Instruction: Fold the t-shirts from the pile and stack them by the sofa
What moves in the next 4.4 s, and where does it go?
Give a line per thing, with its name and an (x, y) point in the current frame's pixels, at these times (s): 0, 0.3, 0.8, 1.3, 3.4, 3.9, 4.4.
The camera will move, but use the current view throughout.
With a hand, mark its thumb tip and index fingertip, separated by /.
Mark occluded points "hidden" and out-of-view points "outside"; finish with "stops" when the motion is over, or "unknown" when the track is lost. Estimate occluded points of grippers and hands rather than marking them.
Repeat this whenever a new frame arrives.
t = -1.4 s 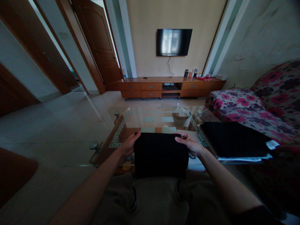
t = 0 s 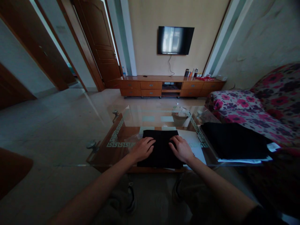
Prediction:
black t-shirt: (160, 149) (160, 148) (160, 148) (161, 150) (242, 120) (240, 130) (238, 138)
left hand: (152, 148)/(156, 141) (157, 146)/(152, 133) (156, 150)/(153, 137) (148, 151)/(145, 142) (146, 164)/(146, 160) (146, 164)/(146, 160) (147, 162)/(146, 160)
right hand: (171, 144)/(170, 141) (166, 148)/(168, 138) (165, 152)/(168, 141) (178, 146)/(184, 142) (251, 98)/(260, 97) unknown

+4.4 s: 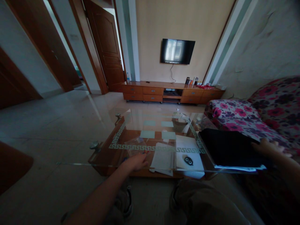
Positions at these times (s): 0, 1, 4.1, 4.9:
left hand: (148, 163)/(146, 161) (146, 153)/(145, 143) unknown
right hand: (249, 136)/(256, 136) (177, 156)/(178, 148) unknown

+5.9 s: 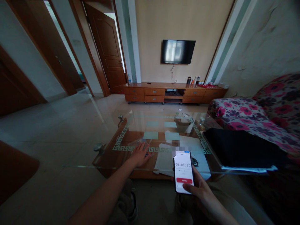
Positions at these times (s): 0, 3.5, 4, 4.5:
right hand: (185, 183)/(185, 161) (231, 146)/(230, 149) (236, 137)/(238, 137) unknown

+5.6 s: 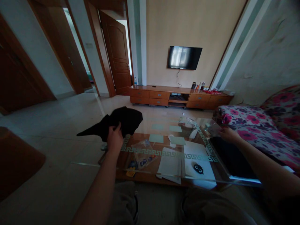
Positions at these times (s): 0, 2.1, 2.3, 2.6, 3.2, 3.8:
black t-shirt: (117, 123) (102, 144) stops
black t-shirt with white tag: hidden (124, 132) (123, 132) (115, 135) stops
black t-shirt: (232, 164) (235, 154) (228, 126) (169, 99) (142, 128) (142, 128)
light gray t-shirt: (245, 180) (245, 180) (245, 180) (245, 180) (244, 161) (240, 132)
left hand: (121, 132)/(121, 126) (135, 138)/(131, 132) (138, 136)/(133, 130) (134, 134)/(125, 125) (132, 139)/(127, 133) (136, 138)/(131, 131)

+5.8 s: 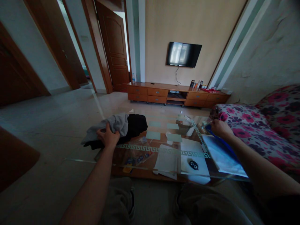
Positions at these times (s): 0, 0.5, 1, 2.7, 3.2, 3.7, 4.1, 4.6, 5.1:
light gray t-shirt: (107, 127) (106, 129) (107, 127) (96, 135) stops
blue t-shirt: (223, 141) (138, 129) (140, 130) (116, 124) (115, 125) (117, 124) (123, 123) stops
white t-shirt with dark print: (225, 159) (225, 159) (230, 156) hidden (231, 143) (219, 141) (192, 136) (204, 138) (188, 142)
left hand: (117, 131)/(108, 125) (112, 126)/(109, 124) (116, 127)/(102, 125) (106, 131)/(100, 125) (117, 127)/(104, 123) (124, 126)/(119, 119) (181, 146)/(176, 150) (190, 157)/(188, 153) (172, 124)/(169, 129)
right hand: (211, 124)/(212, 126) (193, 108)/(193, 110) (219, 155)/(218, 155) unknown

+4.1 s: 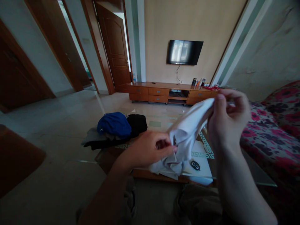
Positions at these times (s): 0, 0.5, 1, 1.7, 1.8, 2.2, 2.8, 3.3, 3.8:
white t-shirt with dark print: (183, 139) (200, 139) (180, 145) (177, 150) (179, 152) (187, 155) (175, 155) (157, 163) (160, 174)
left hand: (176, 149)/(171, 152) (187, 159)/(186, 155) (167, 125)/(165, 130) (169, 131)/(166, 126) (173, 136)/(165, 122) (177, 137)/(175, 141) (156, 121)/(156, 122) (144, 117)/(145, 118) (119, 119)/(121, 120)
right hand: (216, 98)/(215, 93) (231, 110)/(227, 102) (190, 133)/(189, 123) (179, 135)/(179, 141) (183, 131)/(182, 135) (191, 128)/(190, 132) (174, 150)/(170, 135) (161, 167)/(159, 159) (196, 135)/(195, 137)

